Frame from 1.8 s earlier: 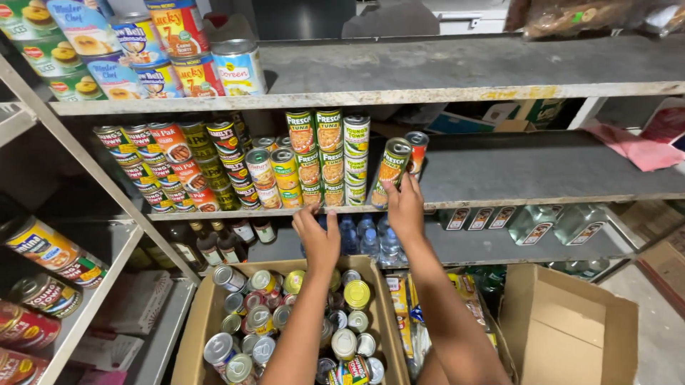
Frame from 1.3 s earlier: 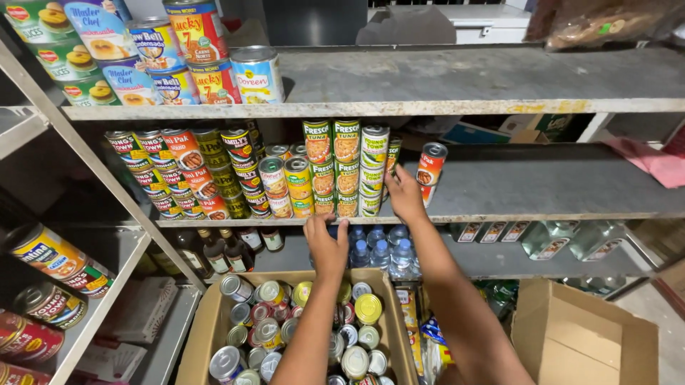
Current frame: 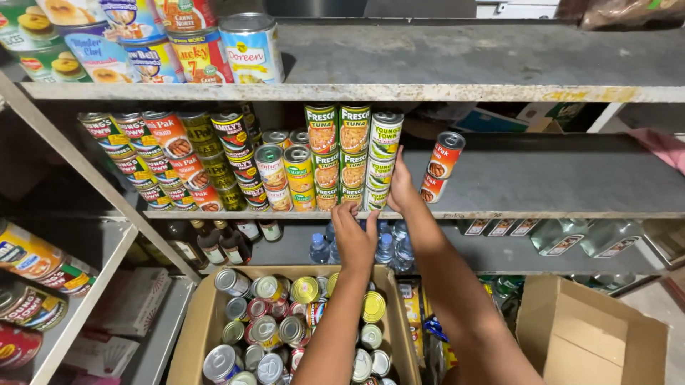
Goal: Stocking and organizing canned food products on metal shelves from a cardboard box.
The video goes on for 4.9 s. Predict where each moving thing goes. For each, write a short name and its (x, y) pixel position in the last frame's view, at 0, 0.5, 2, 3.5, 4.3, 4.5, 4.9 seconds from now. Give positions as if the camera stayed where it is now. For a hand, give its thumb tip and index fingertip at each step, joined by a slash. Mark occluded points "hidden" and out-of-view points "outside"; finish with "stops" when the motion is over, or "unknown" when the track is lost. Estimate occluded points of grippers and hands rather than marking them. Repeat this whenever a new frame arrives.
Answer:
stacked orange Uni Pak cans: (441, 168) (441, 168) (448, 172) (446, 172) (440, 169) (419, 165) hidden
left hand: (377, 210)/(355, 202) (376, 212)/(353, 201) (438, 218)/(427, 194) (441, 200)/(425, 170) (436, 207)/(421, 176) (425, 222)/(414, 197) (378, 232)/(364, 212)
right hand: (400, 146)/(368, 144) (393, 149)/(370, 145) (435, 178)/(445, 163) (446, 183)/(443, 169) (435, 182)/(435, 170) (419, 178)/(419, 166) (394, 174)/(390, 163)

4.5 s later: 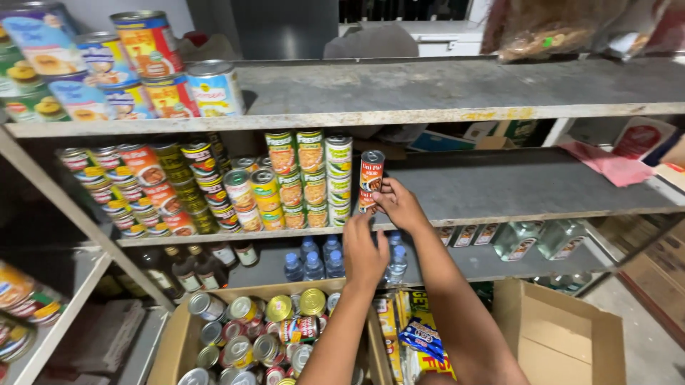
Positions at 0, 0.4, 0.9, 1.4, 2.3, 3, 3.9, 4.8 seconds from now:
left hand: (378, 232)/(365, 210) (338, 245)/(323, 227) (349, 252)/(331, 226) (266, 318)/(269, 301) outside/(198, 363) outside/(222, 367) outside unknown
right hand: (375, 195)/(375, 184) (353, 193)/(350, 183) (354, 191)/(346, 186) (329, 291)/(326, 279) outside/(242, 368) (251, 382)/(250, 358) outside outside

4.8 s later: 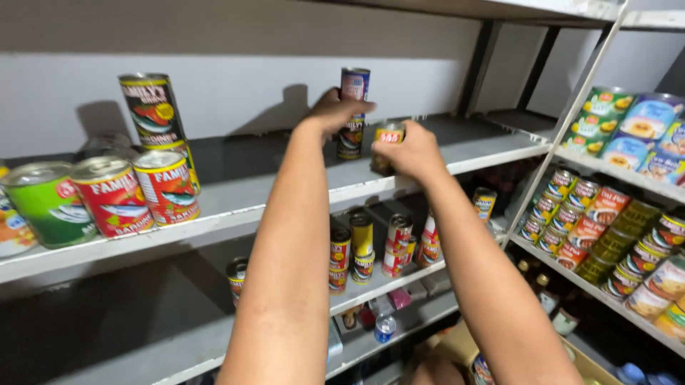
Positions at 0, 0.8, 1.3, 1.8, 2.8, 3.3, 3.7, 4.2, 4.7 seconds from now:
dark blue can: (354, 88) (361, 86) (351, 71) (328, 124) (314, 154) stops
yellow 555 can: (387, 147) (386, 137) (387, 138) (386, 138) (204, 272) (229, 345) (312, 355) (362, 329) outside
green 555 sardines can: (51, 203) (51, 203) (51, 203) (51, 203) (35, 204) (170, 284) (281, 292) (366, 262) (650, 340)
left hand: (371, 101)/(350, 98) (376, 110)/(367, 103) (372, 91)/(349, 79) (338, 121)/(312, 112) (59, 207)/(62, 156) (186, 275)/(221, 192) (278, 299)/(314, 233) (355, 286)/(357, 226) (605, 360)/(612, 353)
right hand: (371, 147)/(391, 136) (372, 154)/(392, 122) (365, 152)/(401, 126) (365, 151)/(402, 127) (202, 267)/(209, 225) (215, 314)/(213, 268) (288, 320)/(283, 278) (369, 290)/(358, 263) (628, 369)/(644, 365)

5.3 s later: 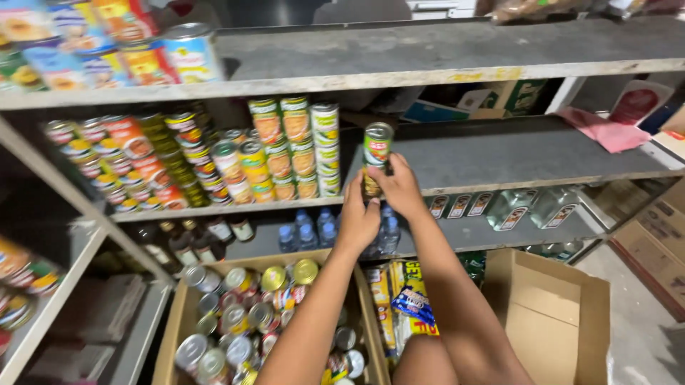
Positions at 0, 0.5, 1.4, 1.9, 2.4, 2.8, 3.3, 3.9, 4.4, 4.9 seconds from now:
yellow 555 can: (372, 184) (371, 177) (384, 195) stops
green 555 sardines can: (377, 147) (370, 147) (385, 165) stops
left hand: (372, 200)/(359, 171) (378, 209)/(358, 177) (307, 230)/(288, 209) unknown
right hand: (371, 171)/(376, 161) (365, 168)/(367, 158) (330, 220)/(335, 197) unknown

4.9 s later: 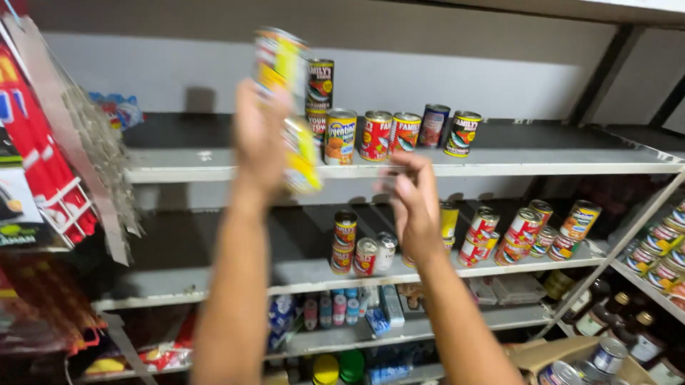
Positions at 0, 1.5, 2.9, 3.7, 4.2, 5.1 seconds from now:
slim yellow can: (300, 155) outside outside stops
slim yellow can: (278, 64) outside outside outside stops
blue Vienna sausage can: (447, 326) (447, 326) (447, 326) (427, 328) (540, 355) outside
left hand: (286, 95)/(287, 92) outside outside (423, 333)/(415, 322) (525, 332)/(533, 332) outside
right hand: (398, 181)/(401, 157) outside outside (422, 341)/(435, 327) (519, 348)/(564, 349) outside

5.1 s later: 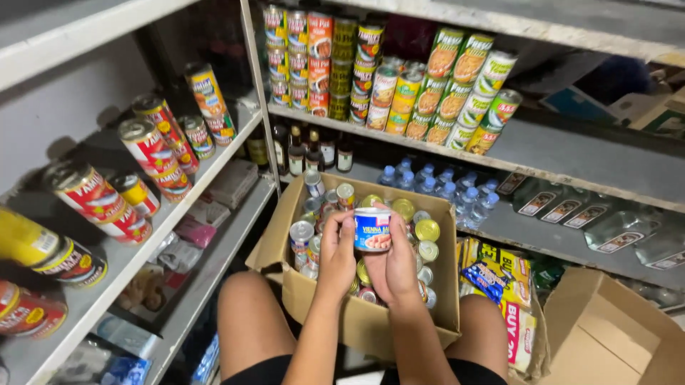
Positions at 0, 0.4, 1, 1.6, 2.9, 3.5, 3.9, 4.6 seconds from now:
blue Vienna sausage can: (372, 230) (395, 226) (371, 227) (363, 236) (337, 251) (340, 240) (349, 240) (362, 243)
blue Vienna sausage can: (302, 236) (302, 236) (302, 234) (290, 217) (326, 223) (321, 215) (326, 221) (334, 227)
left hand: (349, 220)/(357, 216) (315, 220)/(321, 206) (291, 233)/(290, 208) (305, 216)/(284, 196) (309, 216)/(321, 205) (315, 222)/(319, 206) (326, 231)/(323, 208) (337, 238)/(331, 214)
right hand: (399, 217)/(378, 204) (412, 215)/(398, 202) (385, 216)/(375, 208) (374, 223)/(359, 215) (356, 245)/(334, 229) (333, 253)/(346, 224) (341, 249)/(356, 227) (358, 251)/(372, 229)

